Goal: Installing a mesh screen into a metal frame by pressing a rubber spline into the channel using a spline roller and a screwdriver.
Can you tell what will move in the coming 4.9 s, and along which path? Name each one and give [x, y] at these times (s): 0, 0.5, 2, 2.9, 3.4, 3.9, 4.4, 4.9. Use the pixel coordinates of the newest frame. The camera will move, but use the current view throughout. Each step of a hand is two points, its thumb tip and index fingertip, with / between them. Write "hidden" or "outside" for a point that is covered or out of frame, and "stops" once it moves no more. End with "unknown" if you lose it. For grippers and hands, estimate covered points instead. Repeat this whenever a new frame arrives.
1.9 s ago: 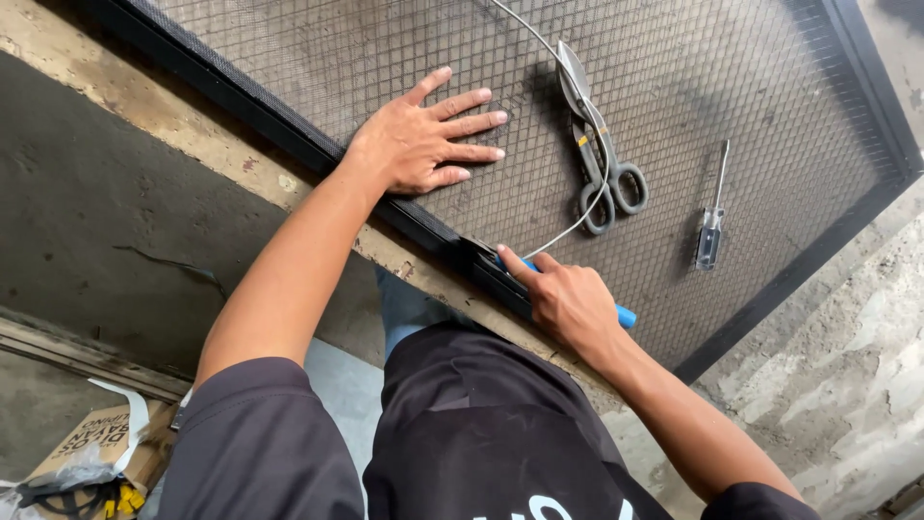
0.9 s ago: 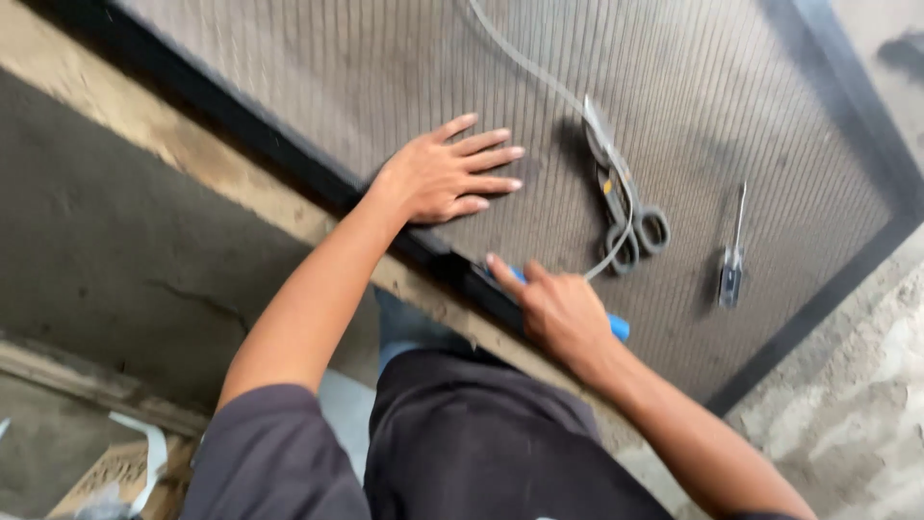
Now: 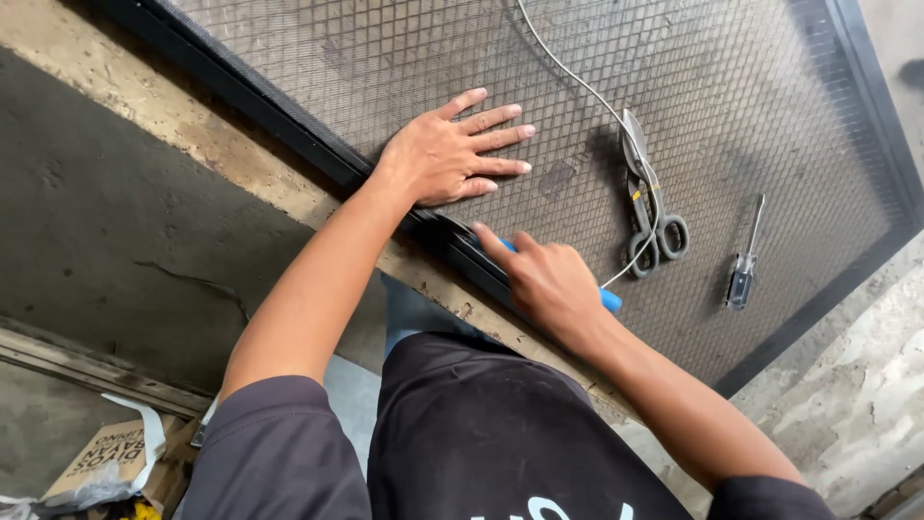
blue-handled spline roller: [520, 253] [513, 248] [439, 180] [384, 134] [346, 102] [279, 48] outside outside
left hand: [492, 190]/[531, 162] [430, 125]/[470, 91] [367, 55]/[408, 11] [368, 52]/[407, 15] outside outside outside outside
right hand: [522, 267]/[479, 225] [517, 261]/[471, 217] [442, 200]/[391, 147] [385, 153]/[327, 97] [353, 121]/[297, 67] [291, 72]/[225, 8] [235, 21]/outside [188, 1]/outside

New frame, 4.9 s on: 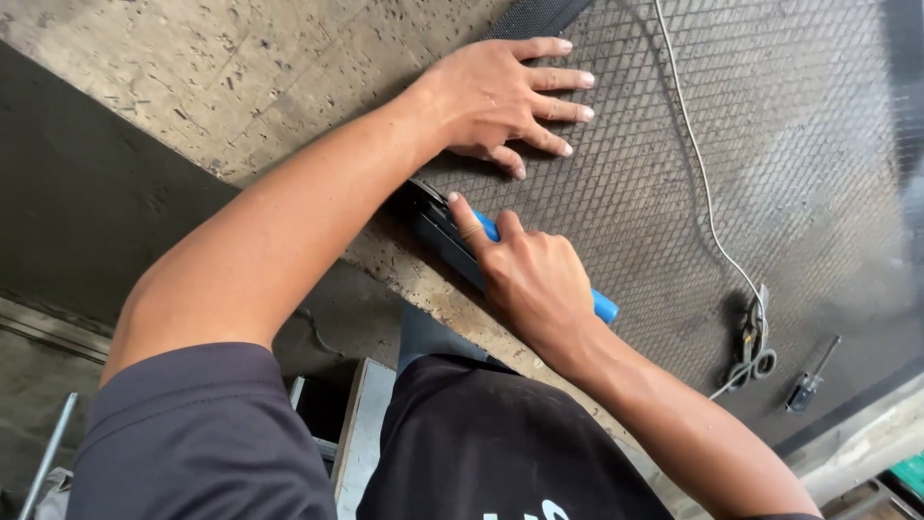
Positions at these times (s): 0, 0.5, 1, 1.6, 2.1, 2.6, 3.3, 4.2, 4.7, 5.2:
blue-handled spline roller: [502, 237] [576, 397] [705, 472] [703, 470] [689, 442] [684, 432] [680, 425] [655, 398] stops
gray rubber spline cord: [713, 231] [713, 231] [713, 231] [609, 282] [563, 290] [585, 328] [560, 274] [561, 275] [600, 253] [512, 220]
left hand: [518, 181]/[572, 154] [511, 163]/[567, 155] [694, 367]/[692, 347] [654, 354]/[655, 354] [615, 378]/[611, 377] [612, 370]/[608, 372] [602, 368]/[602, 365] [603, 364]/[603, 362] [619, 342]/[621, 351] [529, 305]/[536, 300]
right hand: [500, 255]/[459, 198] [572, 421]/[578, 367] [696, 481]/[708, 464] [700, 486]/[703, 465] [697, 456]/[694, 439] [702, 441]/[701, 443] [700, 437]/[695, 431] [679, 406]/[672, 408] [670, 420]/[670, 409] [681, 416]/[673, 412]

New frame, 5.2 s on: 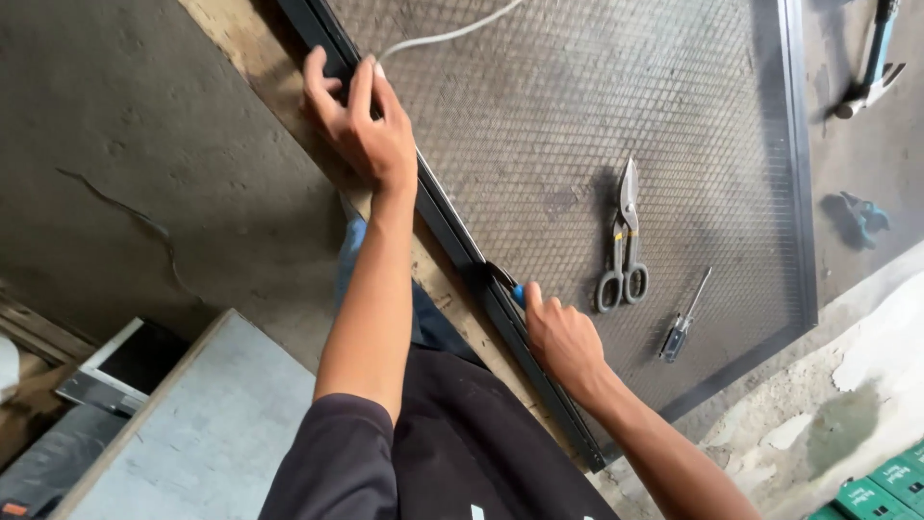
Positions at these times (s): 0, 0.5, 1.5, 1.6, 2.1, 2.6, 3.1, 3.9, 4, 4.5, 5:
blue-handled spline roller: [520, 295] [458, 201] [521, 299] [490, 250] [504, 273] [469, 209] [466, 207] [399, 110] [417, 134] [416, 134] [449, 184]
gray rubber spline cord: [387, 52] [384, 57] [386, 56] [385, 55] [383, 53] [409, 45] outside outside outside outside outside
left hand: [364, 65]/[371, 55] [366, 70]/[371, 58] [370, 66]/[375, 55] [367, 67]/[367, 50] [361, 67]/[371, 53] [361, 41]/[361, 28] outside outside outside outside outside
right hand: [548, 314]/[540, 307] [482, 220]/[475, 220] [541, 316]/[539, 317] [517, 266]/[508, 256] [522, 290]/[519, 292] [491, 232]/[489, 224] [488, 234]/[487, 224] [434, 128]/[425, 137] [446, 150]/[441, 162] [442, 153]/[438, 154] [474, 207]/[468, 207]

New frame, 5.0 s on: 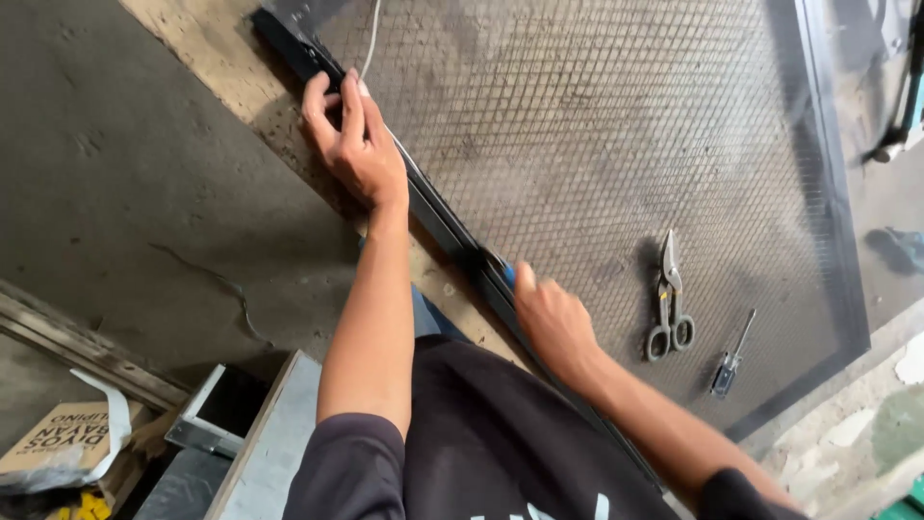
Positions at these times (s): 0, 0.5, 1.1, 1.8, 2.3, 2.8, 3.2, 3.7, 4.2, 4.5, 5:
blue-handled spline roller: [511, 274] [474, 224] [455, 200] [456, 200] [466, 202] [465, 208] [466, 208] [472, 213] [544, 180] [577, 128] [582, 122]
gray rubber spline cord: [365, 66] [382, 61] [356, 27] [377, 58] [462, 118] stops
mesh screen sheet: [621, 173] [621, 173] [621, 173] [621, 173] [630, 124] [627, 135] [634, 151] [651, 141] [679, 118] [698, 130] [696, 124]
left hand: [354, 86]/[350, 68] [359, 80]/[354, 61] [343, 19]/[336, 31] [319, 64]/outside [361, 31]/outside [352, 33]/outside [366, 40]/outside [400, 11]/outside outside outside [377, 12]/outside
right hand: [535, 293]/[530, 294] [498, 247]/[497, 233] [481, 225]/[481, 216] [488, 220]/[481, 221] [484, 227]/[481, 221] [477, 229]/[476, 224] [478, 227]/[477, 226] [472, 230]/[472, 223] [522, 194]/[528, 176] [563, 165]/[576, 131] outside

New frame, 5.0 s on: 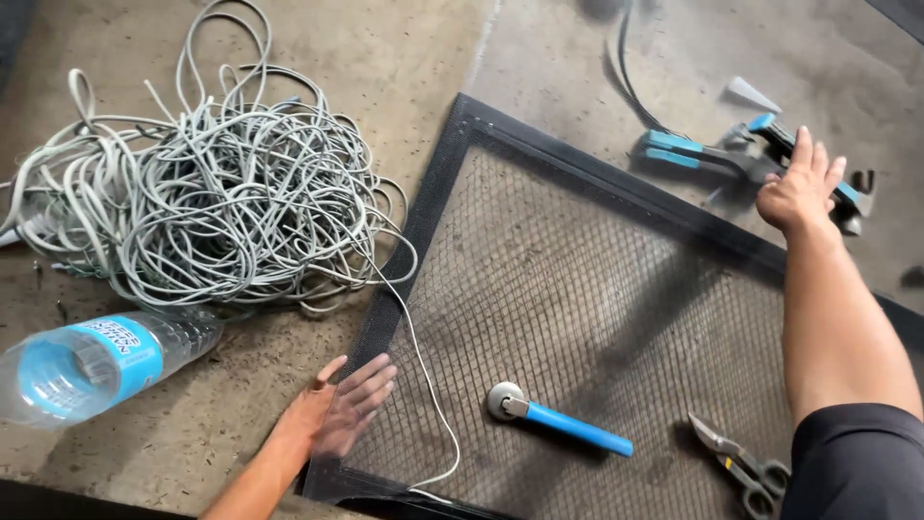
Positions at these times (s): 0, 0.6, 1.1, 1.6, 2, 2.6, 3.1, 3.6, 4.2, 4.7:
claw hammer with blue and black handle: [808, 162] [834, 165] [609, 284] [489, 286] [485, 302] [481, 301] [483, 299] [501, 300] [473, 283] [474, 285]
mesh screen sheet: [635, 361] [634, 354] [644, 361] [635, 362] [633, 342] [635, 351] [643, 350] [647, 344] [650, 347] [637, 336]
left hand: [367, 423]/[393, 381] [372, 419]/[397, 381] [368, 418]/[392, 379] [369, 412]/[396, 383] [368, 407]/[397, 376] [369, 406]/[395, 371] [387, 380]/[407, 339] [372, 389]/[396, 360] [373, 385]/[393, 361] [318, 314]/[352, 290]
right hand: [777, 180]/[805, 131] [810, 161]/[813, 131] [569, 336]/[554, 357] [471, 339]/[446, 295] [447, 252]/[475, 197] [414, 262]/[459, 192] [422, 254]/[463, 187] [499, 260]/[471, 220] [473, 279]/[425, 252] [437, 312]/[428, 247]

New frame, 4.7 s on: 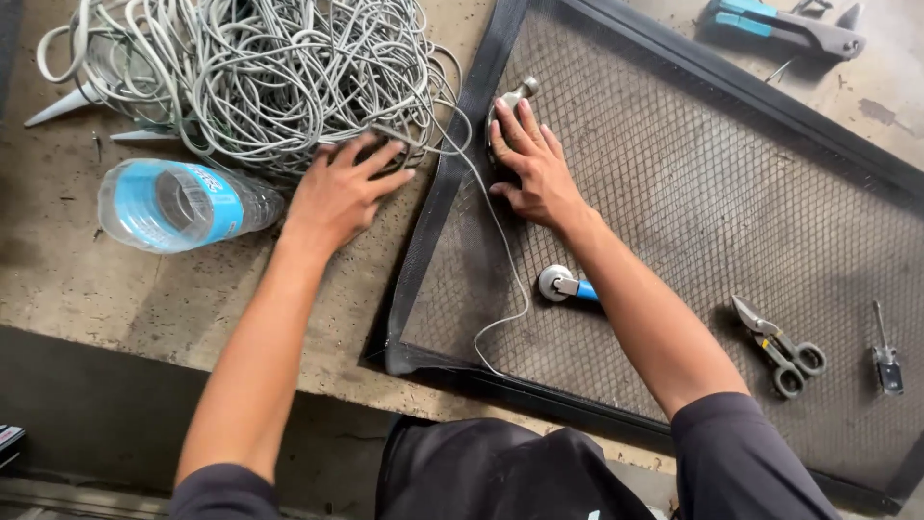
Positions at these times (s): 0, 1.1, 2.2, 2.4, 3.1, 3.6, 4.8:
gray rubber spline cord: [525, 300] [525, 300] [459, 306] [459, 299] [461, 299] [464, 301] [520, 333]
claw hammer with blue and black handle: [531, 166] [553, 185] [573, 210] stops
tangled bundle of gray spline: [289, 72] [317, 158] hidden hidden hidden hidden hidden
left hand: [376, 198]/[411, 169] [440, 315]/[447, 295] [429, 348]/[455, 332] [433, 353]/[446, 349] [431, 346]/[424, 345] [439, 340]/[395, 295] [467, 348]/[464, 341]
right hand: [492, 195]/[487, 124] [489, 182]/[496, 125] [461, 363]/[460, 360] [460, 361]/[460, 360] [459, 362]/[457, 357] [456, 365]/[445, 356] [789, 382]/[798, 356]

